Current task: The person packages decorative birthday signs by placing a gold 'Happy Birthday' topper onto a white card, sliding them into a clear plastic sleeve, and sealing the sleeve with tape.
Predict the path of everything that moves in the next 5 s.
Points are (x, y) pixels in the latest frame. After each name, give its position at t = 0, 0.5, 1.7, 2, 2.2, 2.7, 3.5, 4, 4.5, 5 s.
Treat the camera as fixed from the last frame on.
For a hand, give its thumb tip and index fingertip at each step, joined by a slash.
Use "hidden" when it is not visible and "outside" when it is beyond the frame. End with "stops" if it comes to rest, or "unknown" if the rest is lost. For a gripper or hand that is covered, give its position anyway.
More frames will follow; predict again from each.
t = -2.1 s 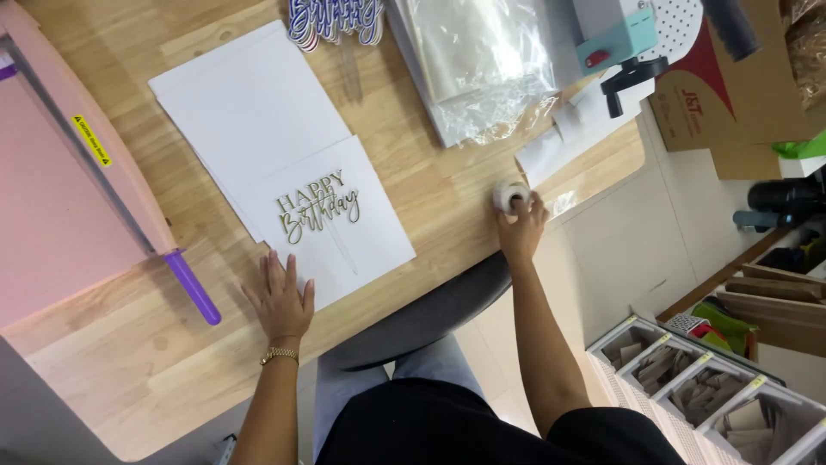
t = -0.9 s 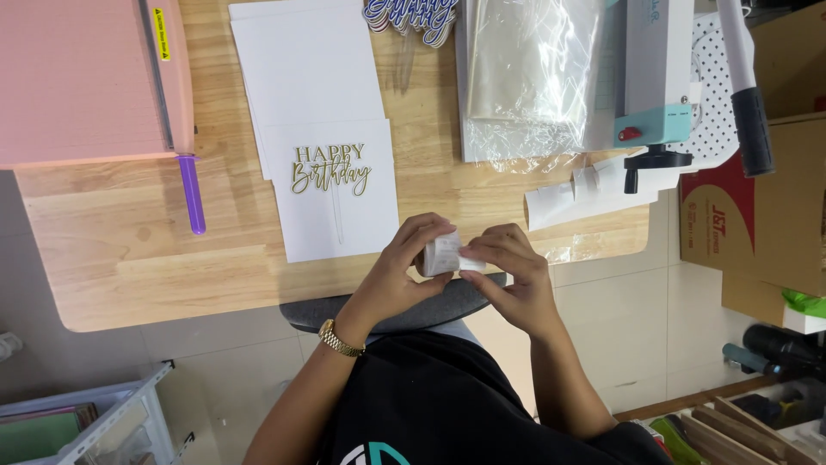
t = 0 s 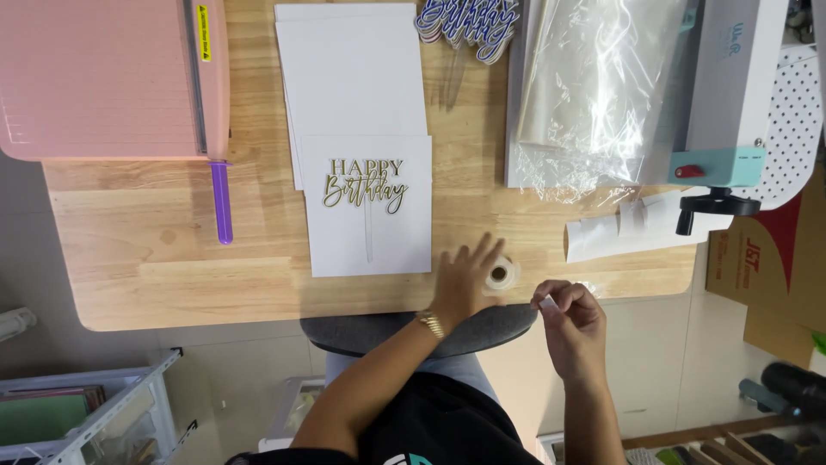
clear plastic sleeve: hidden hidden hidden hidden hidden hidden hidden (596, 80) (442, 234) (347, 209)
small white sticker: (549, 305) (439, 261) (379, 230) (378, 231) stops
left hand: (509, 302)/(502, 240) (362, 243)/(365, 213) (370, 253)/(369, 209) (370, 252)/(369, 209) (370, 252)/(368, 209) (371, 252)/(369, 209) (371, 254)/(371, 211) (361, 243)/(364, 211) (417, 253)/(398, 180) (333, 233)/(341, 227)
right hand: (545, 305)/(563, 316) (433, 266)/(442, 257) (374, 229)/(384, 223) (373, 229)/(382, 226) (374, 229)/(381, 226) (375, 229)/(387, 225) (370, 230)/(390, 221) (563, 153)/(565, 129) (536, 262)/(533, 263) (543, 236)/(540, 223)

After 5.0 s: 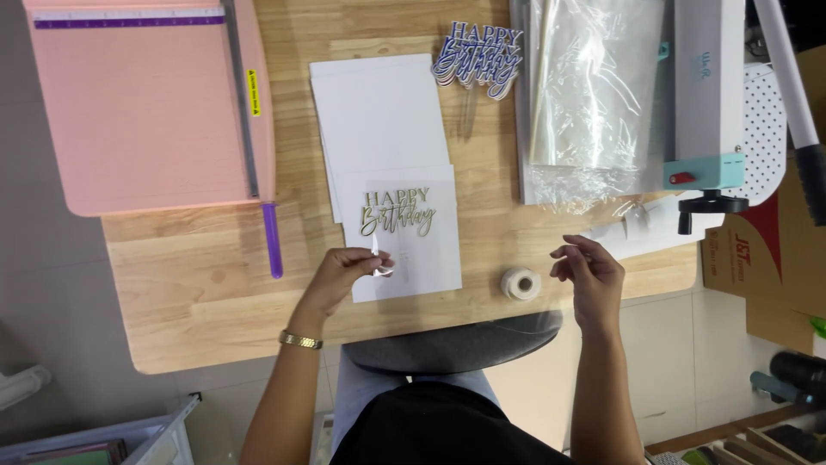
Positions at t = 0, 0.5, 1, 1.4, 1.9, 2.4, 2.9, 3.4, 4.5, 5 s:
white card with gold birthday topper and brown back: (401, 232) (401, 232) (405, 242) (397, 243) (472, 246) (468, 287) (469, 282) (475, 257) (460, 252) (460, 250)
clear plastic sleeve: (394, 239) (260, 198) (305, 157) (327, 166) (309, 166) (343, 173) (342, 170) (342, 171) (345, 160) (346, 156)
small white sticker: (404, 258) (404, 258) (401, 267) (393, 267) (443, 268) (438, 288) (438, 281) (446, 247) (436, 236) (439, 233)
left hand: (384, 261)/(389, 255) (192, 227)/(165, 219) (354, 205)/(360, 202) (355, 219)/(347, 213) (344, 230)/(349, 228) (384, 241)/(390, 229) (373, 245)/(386, 219) (374, 251)/(387, 229) (361, 256)/(358, 246) (363, 259)/(362, 246)
right hand: (571, 249)/(566, 238) (426, 188)/(418, 165) (427, 196)/(428, 180) (430, 206)/(433, 169) (518, 245)/(508, 212) (519, 310)/(522, 280) (517, 309)/(525, 279) (513, 296)/(528, 271) (483, 299)/(506, 283) (484, 298)/(504, 281)

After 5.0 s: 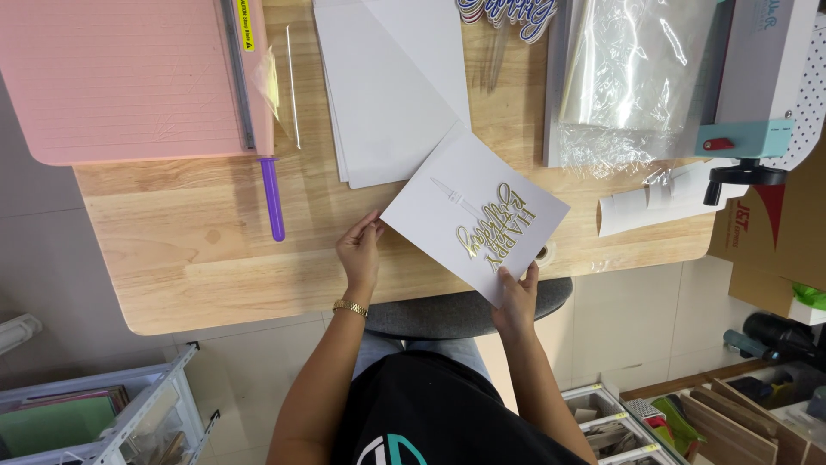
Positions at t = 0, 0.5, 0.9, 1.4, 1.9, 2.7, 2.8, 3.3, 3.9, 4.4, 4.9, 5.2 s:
white card with gold birthday topper and brown back: (475, 214) (474, 212) (475, 210) (475, 208) (477, 207) (464, 191) (462, 188) (460, 180) (441, 213) (446, 285) (459, 309) (468, 316)
clear plastic sleeve: (359, 106) (359, 106) (358, 105) (358, 107) (359, 107) (354, 106) (351, 106) (356, 109) (364, 102) (402, 142) (424, 186) (440, 213)
small white sticker: (454, 196) (451, 193) (451, 191) (452, 191) (454, 191) (450, 181) (445, 179) (440, 174) (441, 218) (441, 256) (457, 277) (468, 284)
left hand: (376, 224)/(375, 209) (383, 214)/(374, 207) (376, 211)/(369, 206) (378, 209)/(373, 207) (375, 209)/(374, 211) (382, 211)/(379, 213) (381, 211)/(380, 212) (381, 209)/(383, 209) (374, 212)/(373, 206) (363, 237)/(364, 231) (392, 268)/(390, 269) (403, 294)/(401, 294)
right hand: (502, 268)/(523, 251) (498, 262)/(521, 246) (500, 262)/(524, 245) (501, 261)/(523, 244) (505, 259)/(526, 243) (401, 235)/(397, 223) (397, 226)/(390, 217) (399, 219)/(390, 208) (481, 135)/(478, 125) (479, 190)/(473, 178) (499, 237)/(492, 225) (522, 263)/(513, 251)

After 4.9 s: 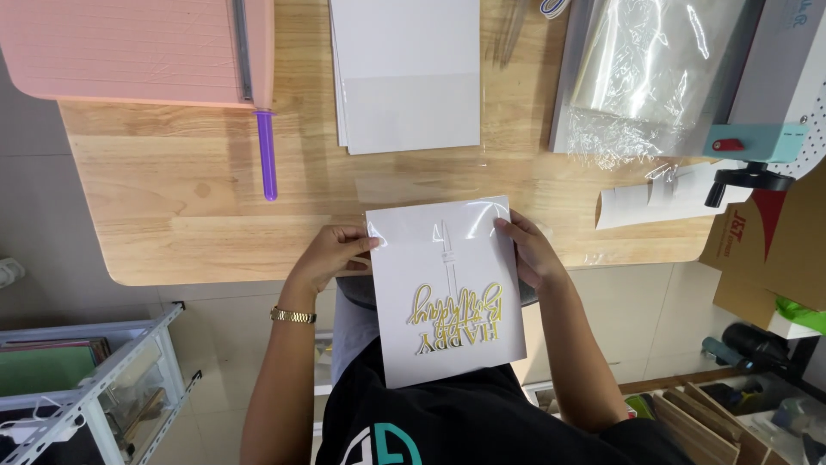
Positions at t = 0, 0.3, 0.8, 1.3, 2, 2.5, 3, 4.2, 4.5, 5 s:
white card with gold birthday topper and brown back: (447, 289) (456, 298) (462, 300) (469, 297) (463, 291) (462, 282) (467, 284) (439, 250) (445, 264) (481, 287)
clear plastic sleeve: (423, 161) (437, 190) (458, 229) (469, 247) (460, 265) (460, 266) (468, 274) (439, 250) (445, 264) (481, 287)
small white sticker: (448, 257) (458, 265) (467, 268) (474, 264) (464, 259) (456, 255) (469, 249) (437, 219) hidden hidden
left hand: (383, 241)/(381, 243) (392, 269)/(390, 269) (396, 296)/(394, 301) (415, 294)/(376, 242) (493, 302)/(505, 299) (501, 305)/(503, 307) (406, 326)/(387, 274) (381, 307)/(348, 280) (408, 338)/(390, 287) (389, 294)/(407, 272)
right hand: (494, 221)/(489, 209) (515, 249)/(507, 238) (527, 293)/(518, 281) (536, 298)/(523, 291) (530, 290)/(519, 278) (521, 305)/(520, 281) (520, 306)/(523, 284) (497, 302)/(499, 288) (521, 296)/(519, 282) (571, 278)/(574, 269)

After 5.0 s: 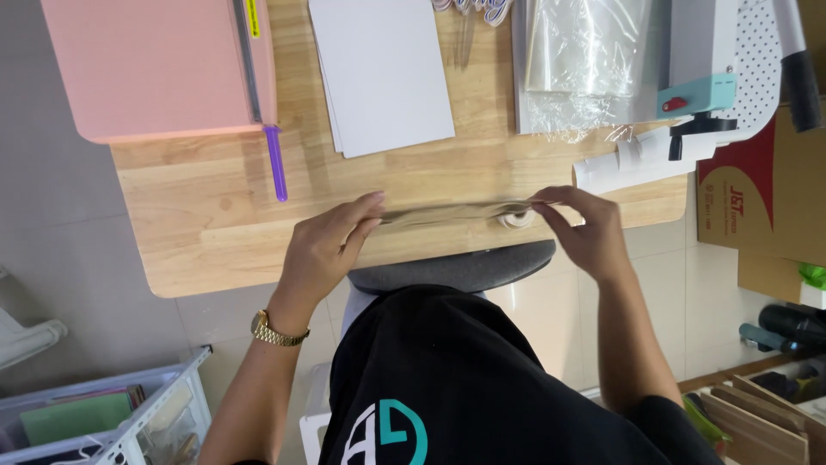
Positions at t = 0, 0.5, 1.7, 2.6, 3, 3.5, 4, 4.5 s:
white card with gold birthday topper and brown back: (454, 214) (474, 209) (451, 159) (420, 187) (408, 199) (408, 187) (404, 185) (400, 184)
clear plastic sleeve: (454, 214) (477, 204) (456, 156) (424, 176) (411, 189) (409, 178) (407, 185) (403, 185)
left hand: (377, 222)/(386, 194) (379, 197)/(385, 188) (368, 145)/(354, 117) (358, 140)/(364, 123) (361, 146)/(363, 138) (353, 126)/(360, 117) (348, 127)/(356, 123) (345, 132)/(356, 127)
right hand: (534, 207)/(533, 196) (598, 182)/(601, 183) (574, 150)/(577, 143) (511, 149)/(506, 131) (463, 145)/(460, 140) (458, 119)/(453, 112) (467, 123)/(460, 124) (420, 121)/(414, 116)

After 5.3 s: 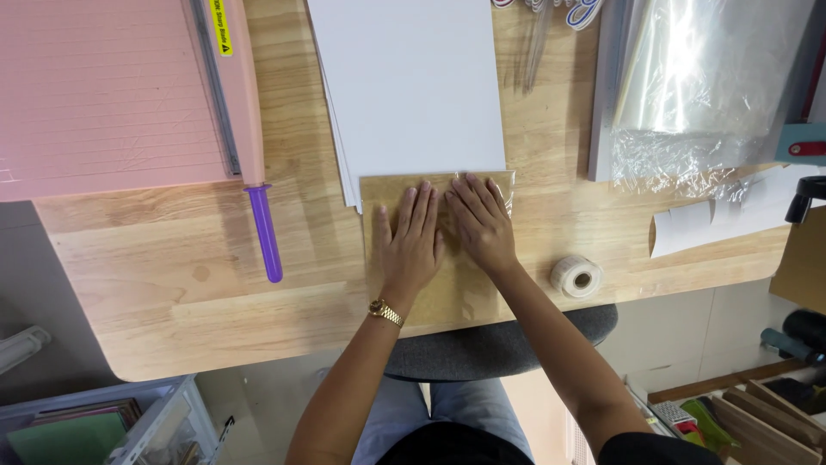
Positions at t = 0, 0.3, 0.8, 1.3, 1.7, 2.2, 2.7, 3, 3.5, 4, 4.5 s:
left hand: (438, 232)/(438, 189) (438, 225)/(441, 184) (441, 218)/(440, 179) (444, 217)/(439, 181) (443, 221)/(390, 170) (443, 219)/(382, 166) (451, 225)/(450, 180) stops
right hand: (457, 206)/(447, 194) (457, 205)/(445, 193) (445, 201)/(442, 174) (472, 198)/(484, 166) (470, 198)/(483, 167) (469, 200)/(480, 168) (575, 254)/(593, 218) (581, 299)/(595, 258) (567, 293)/(600, 262) (590, 296)/(607, 284) (581, 320)/(578, 305)

